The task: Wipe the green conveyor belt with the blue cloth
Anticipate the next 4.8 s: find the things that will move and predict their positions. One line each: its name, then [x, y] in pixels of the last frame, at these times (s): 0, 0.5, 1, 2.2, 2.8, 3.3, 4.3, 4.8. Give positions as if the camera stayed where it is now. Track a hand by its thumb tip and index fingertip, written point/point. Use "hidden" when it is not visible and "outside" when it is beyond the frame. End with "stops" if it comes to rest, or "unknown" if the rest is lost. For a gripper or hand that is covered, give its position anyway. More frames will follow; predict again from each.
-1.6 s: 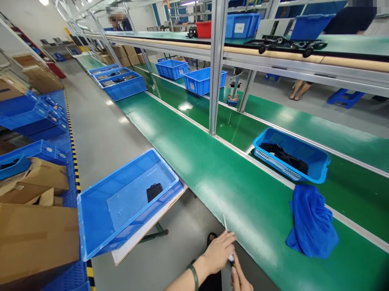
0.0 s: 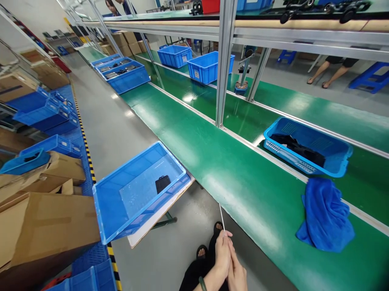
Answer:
yellow-handled screwdriver: [225, 231] [232, 231] [214, 220] [219, 220] [222, 223] [237, 246] [225, 249] [237, 253]
right hand: [230, 256]/[226, 241] [229, 253]/[225, 241] [221, 243]/[219, 229] [221, 239]/[218, 227] [222, 244]/[219, 234] [226, 255]/[223, 243] [226, 281]/[224, 263] [241, 285]/[237, 265]

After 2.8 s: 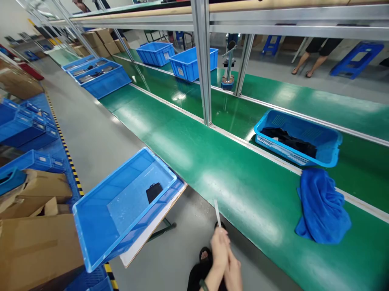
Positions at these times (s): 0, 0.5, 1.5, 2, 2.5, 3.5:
yellow-handled screwdriver: [220, 227] [238, 250] [225, 255] [238, 258] [228, 251] [209, 247]
left hand: [224, 225]/[227, 234] [240, 252]/[242, 264] [231, 258]/[234, 270] [242, 256]/[246, 271] [231, 255]/[235, 266] [220, 249]/[225, 258]
right hand: [222, 251]/[219, 239] [227, 262]/[223, 248] [229, 290]/[226, 270] outside/[239, 270] [230, 289]/[228, 266] unknown

